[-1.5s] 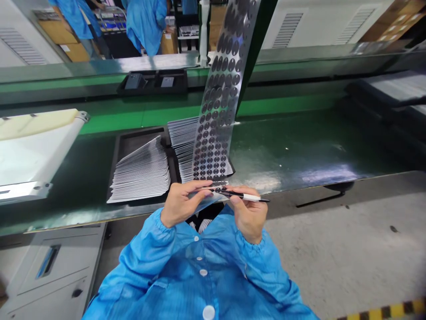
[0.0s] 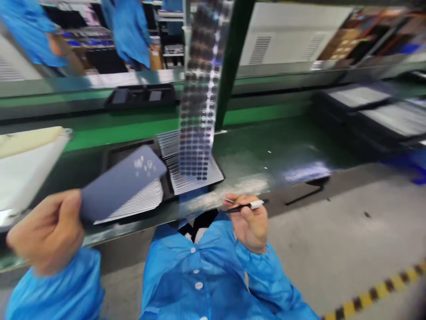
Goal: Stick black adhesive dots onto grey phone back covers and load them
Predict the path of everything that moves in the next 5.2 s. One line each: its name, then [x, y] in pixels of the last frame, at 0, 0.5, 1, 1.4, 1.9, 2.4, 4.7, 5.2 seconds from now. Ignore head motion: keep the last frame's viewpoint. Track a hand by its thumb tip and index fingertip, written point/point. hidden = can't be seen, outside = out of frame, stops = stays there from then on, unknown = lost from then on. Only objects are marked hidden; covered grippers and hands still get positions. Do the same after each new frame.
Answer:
black tweezers with white band: [248, 205] [231, 211] [226, 208] [224, 209] [223, 208] [223, 208] hidden hidden
grey phone back cover: hidden [189, 226] [187, 220] [186, 221] [186, 221] [186, 222] outside outside
right hand: [243, 209]/[241, 205] [224, 212]/[224, 210] [219, 207]/[221, 205] [215, 208]/[217, 207] stops

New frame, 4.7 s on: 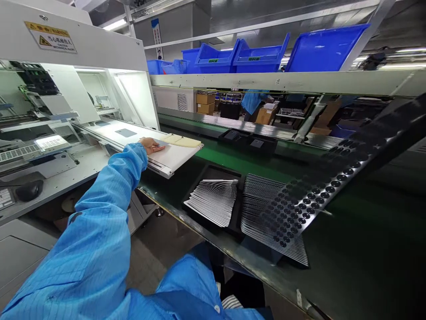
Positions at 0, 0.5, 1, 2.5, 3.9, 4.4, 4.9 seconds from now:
black tweezers with white band: hidden hidden outside [326, 314] outside outside outside
clear sheet of black adhesive dots: [336, 173] [336, 173] [336, 173] [326, 183] [295, 195] stops
black adhesive dot: hidden hidden hidden [286, 272] [307, 296] [304, 299] [281, 291]
left hand: [160, 131]/[160, 138] [164, 136]/[163, 138] [177, 162]/[173, 154] [278, 268]/[278, 252] unknown

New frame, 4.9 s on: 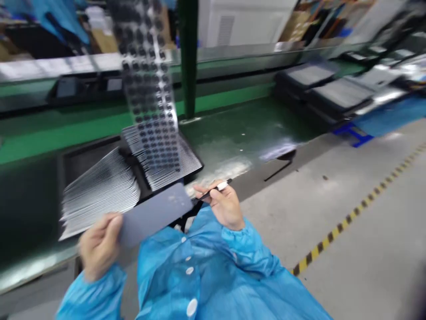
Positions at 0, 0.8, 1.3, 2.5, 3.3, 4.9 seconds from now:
black tweezers with white band: [214, 189] [201, 194] [201, 193] [202, 195] [202, 199] hidden
grey phone back cover: hidden [166, 216] [167, 216] [166, 217] [166, 216] outside
black adhesive dot: [192, 199] [183, 206] [182, 205] [182, 205] [182, 204] hidden
right hand: [211, 192]/[209, 189] [193, 196]/[197, 194] [193, 196]/[196, 194] [193, 197]/[195, 195] [192, 200]/[193, 196] unknown

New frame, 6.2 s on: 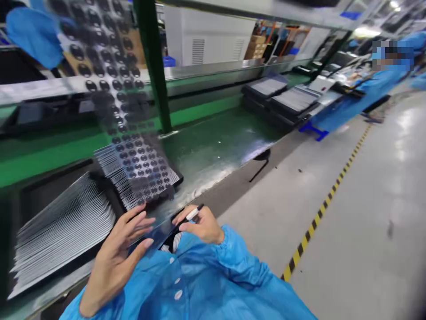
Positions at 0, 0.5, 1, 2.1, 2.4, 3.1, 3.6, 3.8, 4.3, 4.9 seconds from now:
black tweezers with white band: [185, 220] [196, 222] [198, 193] [185, 196] [185, 197] [193, 195] [190, 198] [191, 200] [180, 208] [184, 207]
clear sheet of black adhesive dots: [120, 111] [115, 127] [118, 116] [128, 115] [128, 115] [130, 139] stops
grey phone back cover: hidden hidden hidden hidden hidden hidden [51, 189] [19, 205] [145, 241] [150, 236]
black adhesive dot: hidden hidden [163, 201] [158, 208] [158, 208] [171, 206] [168, 210] [171, 213] [161, 226] [165, 222]
left hand: [147, 237]/[147, 215] [167, 222]/[164, 201] [157, 206]/[157, 197] [152, 211]/[154, 203] [151, 212]/[154, 204] [71, 219]/[70, 198] [19, 209]/[33, 206] outside [120, 240]/[127, 242] [124, 234]/[129, 232]
right hand: [177, 229]/[177, 222] [186, 237]/[183, 227] [189, 196]/[191, 191] [176, 202]/[179, 195] [175, 202]/[178, 196] [187, 199]/[189, 194] [184, 201]/[186, 196] [186, 203]/[187, 197] [172, 213]/[176, 209] [175, 211]/[179, 208]

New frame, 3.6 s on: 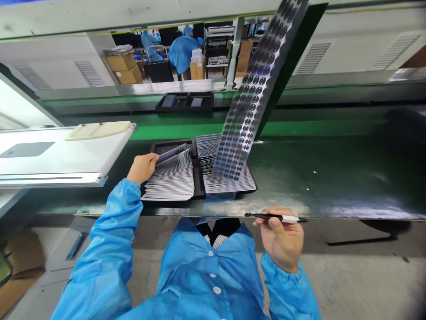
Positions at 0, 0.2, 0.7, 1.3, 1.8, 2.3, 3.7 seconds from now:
black tweezers with white band: [278, 218] [282, 220] [252, 219] stops
grey phone back cover: [170, 154] [164, 156] [213, 223] [214, 220] stops
black adhesive dot: [248, 214] [252, 220] [228, 223] stops
left hand: [157, 158]/[160, 159] [143, 164]/[145, 163] [195, 212]/[196, 216] [197, 209]/[198, 209] stops
right hand: [271, 217]/[272, 213] [276, 220]/[275, 215] [244, 219]/[246, 217] [242, 218]/[244, 217] stops

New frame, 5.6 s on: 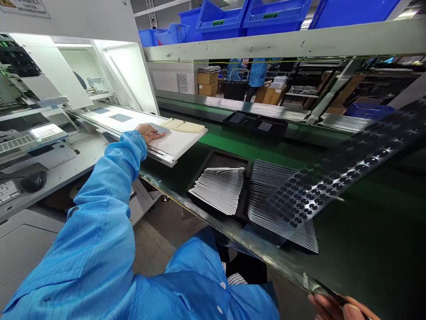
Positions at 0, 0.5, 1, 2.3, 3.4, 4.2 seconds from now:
black tweezers with white band: hidden hidden [317, 278] [297, 304] [332, 290] [345, 298]
clear sheet of black adhesive dots: [346, 162] [346, 162] [346, 162] [388, 186] [410, 204] [422, 198]

